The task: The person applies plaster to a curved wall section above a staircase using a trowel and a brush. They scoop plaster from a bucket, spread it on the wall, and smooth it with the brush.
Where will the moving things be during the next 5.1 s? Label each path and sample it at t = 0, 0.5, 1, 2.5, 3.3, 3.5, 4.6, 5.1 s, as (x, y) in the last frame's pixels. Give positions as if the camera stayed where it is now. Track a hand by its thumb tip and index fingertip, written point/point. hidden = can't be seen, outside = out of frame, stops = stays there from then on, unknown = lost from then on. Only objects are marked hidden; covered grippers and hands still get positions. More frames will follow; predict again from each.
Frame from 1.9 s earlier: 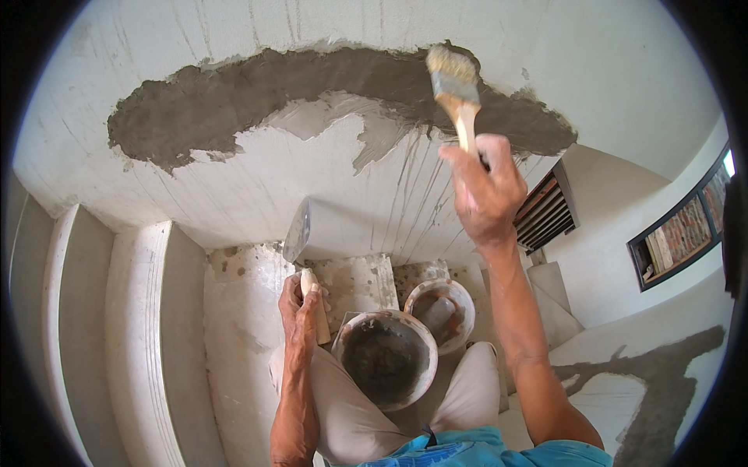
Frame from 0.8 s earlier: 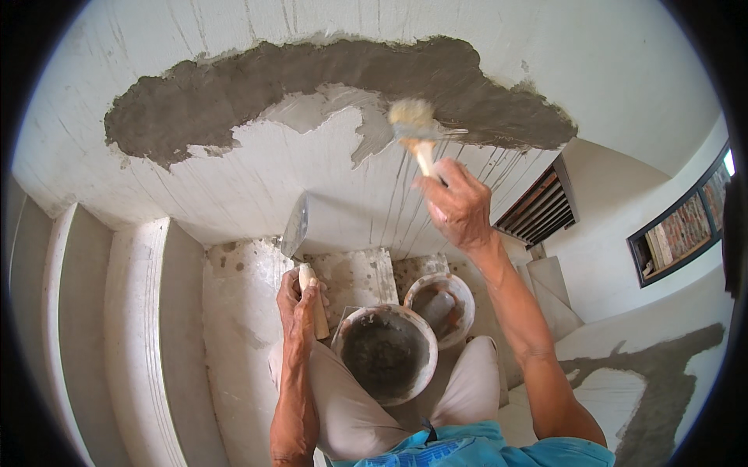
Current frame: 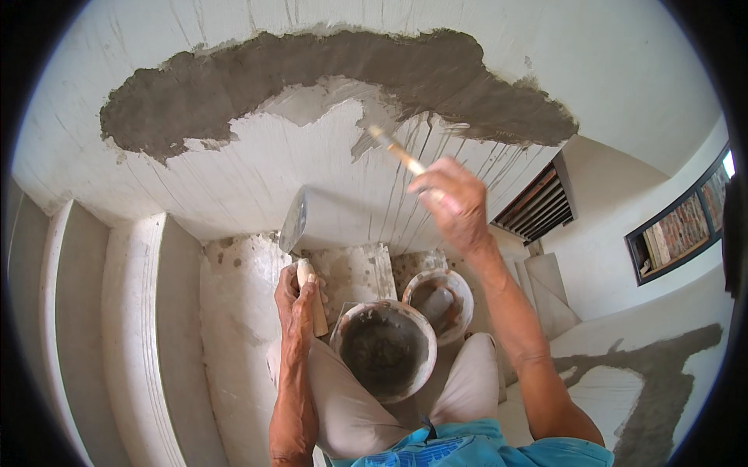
wooden-handled paintbrush: (400, 153) (465, 119) (487, 136) (440, 96) (484, 74) (458, 68) (315, 124) (349, 119)
right hand: (426, 187)/(419, 184) (454, 168)/(448, 160) (484, 174)/(483, 166) (436, 143)/(437, 138) (493, 108)/(491, 100) (433, 109)/(431, 101) (347, 155)/(339, 155) (379, 151)/(374, 151)

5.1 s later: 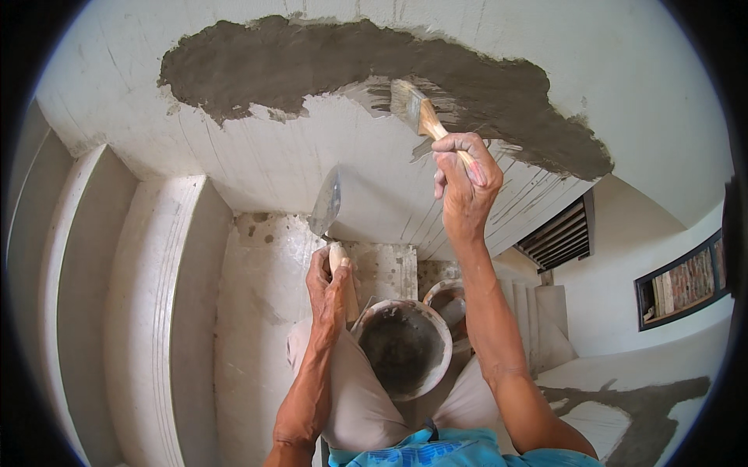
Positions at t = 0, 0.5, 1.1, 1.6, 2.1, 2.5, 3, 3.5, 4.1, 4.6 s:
wooden-handled paintbrush: (427, 119) (463, 128) (508, 166) (469, 160) (463, 164) (458, 167) (463, 172) (452, 163) (482, 151) (466, 171)
right hand: (449, 154)/(444, 153) (488, 162)/(484, 159) (501, 198)/(498, 196) (473, 198)/(471, 196) (469, 203)/(466, 199) (468, 205)/(465, 202) (479, 205)/(479, 203) (465, 196)/(464, 193) (491, 185)/(490, 182) (475, 207)/(471, 204)

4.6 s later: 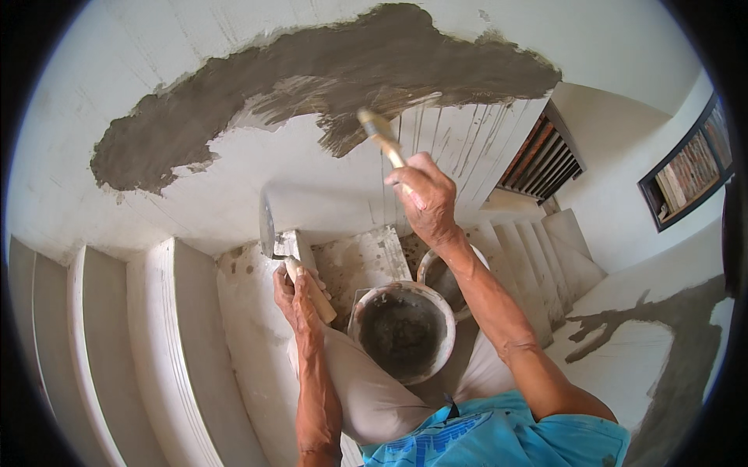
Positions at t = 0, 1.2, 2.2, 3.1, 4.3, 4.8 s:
wooden-handled paintbrush: (386, 142) (430, 141) (487, 92) (420, 315) (449, 268) (576, 117)
right hand: (410, 175)/(402, 173) (441, 174)/(436, 173) (493, 133)/(490, 128) (432, 316)/(426, 312) (486, 264)/(477, 264) (593, 148)/(591, 134)

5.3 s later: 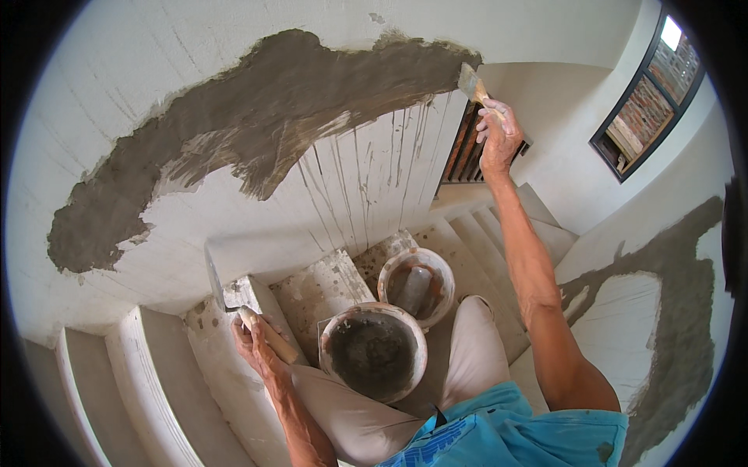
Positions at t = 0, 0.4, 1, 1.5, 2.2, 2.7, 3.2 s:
wooden-handled paintbrush: (479, 92) (481, 94) (492, 93) (479, 96) (484, 103) (453, 106) (425, 120)
right hand: (488, 112)/(486, 102) (487, 114)/(486, 104) (497, 113)/(496, 104) (494, 116)/(494, 105) (499, 126)/(497, 114) (463, 136)/(460, 126) (438, 155)/(434, 144)

